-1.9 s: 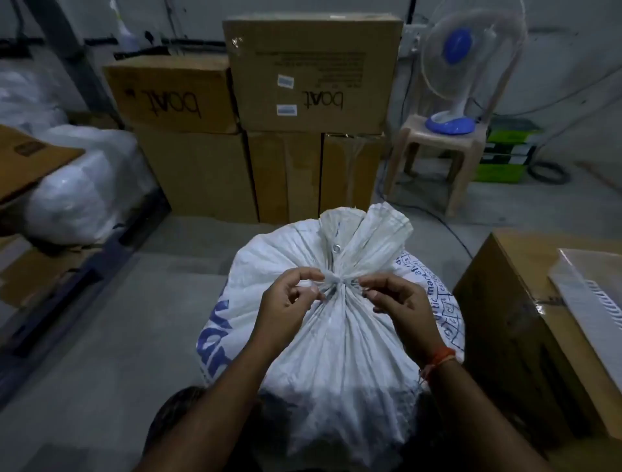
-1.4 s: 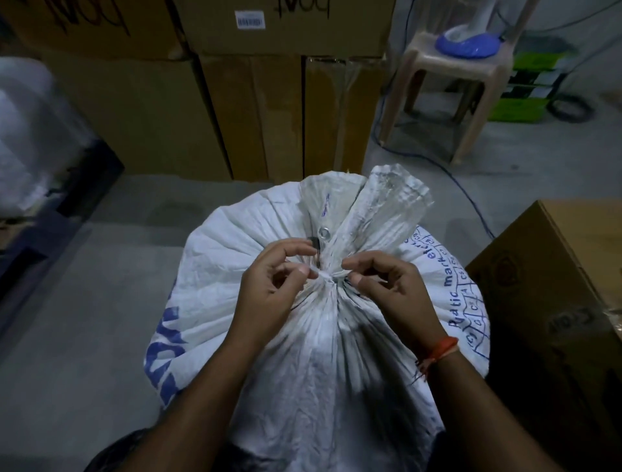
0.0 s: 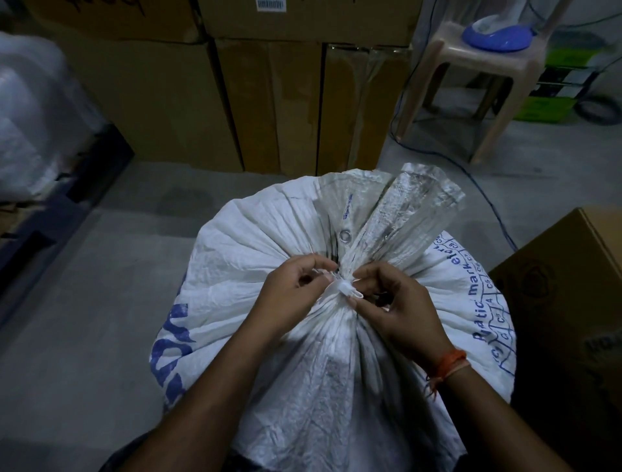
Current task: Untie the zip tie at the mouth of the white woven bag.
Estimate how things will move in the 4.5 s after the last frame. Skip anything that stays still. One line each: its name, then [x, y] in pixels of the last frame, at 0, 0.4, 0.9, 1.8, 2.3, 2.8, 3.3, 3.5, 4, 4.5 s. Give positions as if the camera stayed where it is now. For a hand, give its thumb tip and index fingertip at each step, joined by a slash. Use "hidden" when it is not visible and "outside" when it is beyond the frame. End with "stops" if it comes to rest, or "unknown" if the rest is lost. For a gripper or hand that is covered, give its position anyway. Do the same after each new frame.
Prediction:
white zip tie: [344, 286] [343, 288] [344, 292] [348, 294] [348, 295] [352, 304] stops
left hand: [328, 275]/[338, 269] [329, 275]/[337, 276] [331, 287]/[332, 289] [338, 291]/[339, 291] [338, 291]/[341, 290] [344, 302]/[349, 304] [341, 301]/[343, 299] [334, 300]/[338, 297] [335, 301]/[339, 300] [339, 303]/[343, 302]
right hand: [348, 300]/[356, 280] [349, 301]/[357, 291] [344, 300]/[361, 301] [352, 306]/[363, 306] [342, 301]/[358, 296] [352, 311]/[364, 309] [350, 308]/[359, 303] stops

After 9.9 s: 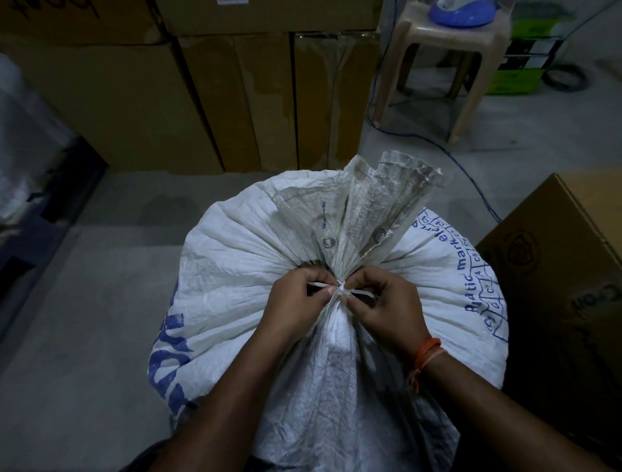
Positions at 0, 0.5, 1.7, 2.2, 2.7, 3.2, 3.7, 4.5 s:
left hand: [336, 288]/[336, 289] [326, 285]/[330, 282] [327, 286]/[330, 284] [330, 288]/[332, 287] [333, 288]/[336, 286] [329, 286]/[332, 282] [334, 289]/[337, 288] [338, 290]/[327, 275]
right hand: [343, 294]/[349, 291] [345, 296]/[349, 292] [345, 296]/[349, 291] [346, 297]/[348, 291] [344, 297]/[349, 292] [344, 297]/[348, 290] [345, 297]/[349, 292] [351, 300]/[364, 297]

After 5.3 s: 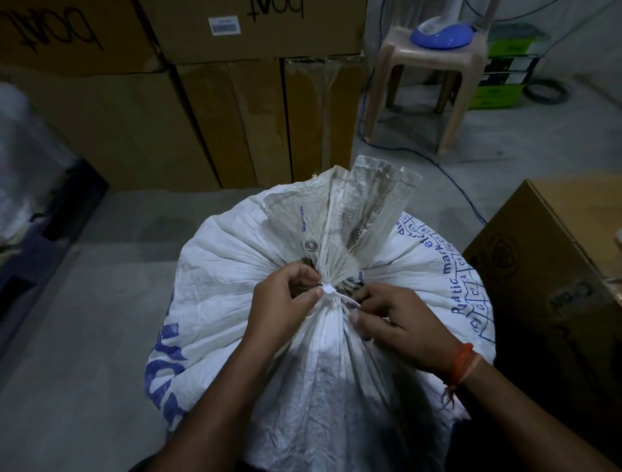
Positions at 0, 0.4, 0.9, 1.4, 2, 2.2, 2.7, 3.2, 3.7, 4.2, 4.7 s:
left hand: [320, 291]/[318, 285] [321, 288]/[319, 289] [329, 301]/[317, 296] [330, 300]/[316, 296] [329, 293]/[316, 290] [330, 293]/[318, 289] [329, 300]/[316, 295] [331, 302]/[316, 298] [330, 295]/[317, 294] stops
right hand: [350, 315]/[364, 332] [346, 303]/[346, 305] [338, 299]/[350, 311] [335, 299]/[351, 309] [338, 299]/[344, 301] [341, 300]/[349, 305] [341, 301]/[348, 309] [336, 306]/[339, 308] [339, 299]/[349, 304] [336, 299]/[345, 305] [334, 298]/[343, 304]

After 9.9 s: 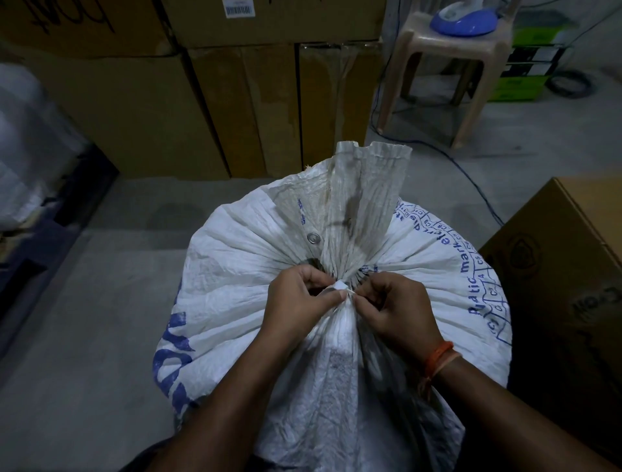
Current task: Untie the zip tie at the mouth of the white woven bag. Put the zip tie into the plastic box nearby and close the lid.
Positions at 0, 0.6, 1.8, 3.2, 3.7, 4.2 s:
white zip tie: [342, 286] [342, 286] [343, 287] [372, 334] [389, 325] [497, 367]
left hand: [345, 292]/[331, 288] [346, 294]/[332, 287] [347, 293]/[334, 288] [352, 341]/[357, 340] [306, 320]/[301, 321] [419, 366]/[431, 358]
right hand: [357, 298]/[366, 305] [349, 298]/[361, 301] [365, 298]/[374, 303] [365, 314]/[381, 328] [381, 320]/[391, 325] [486, 371]/[489, 390]

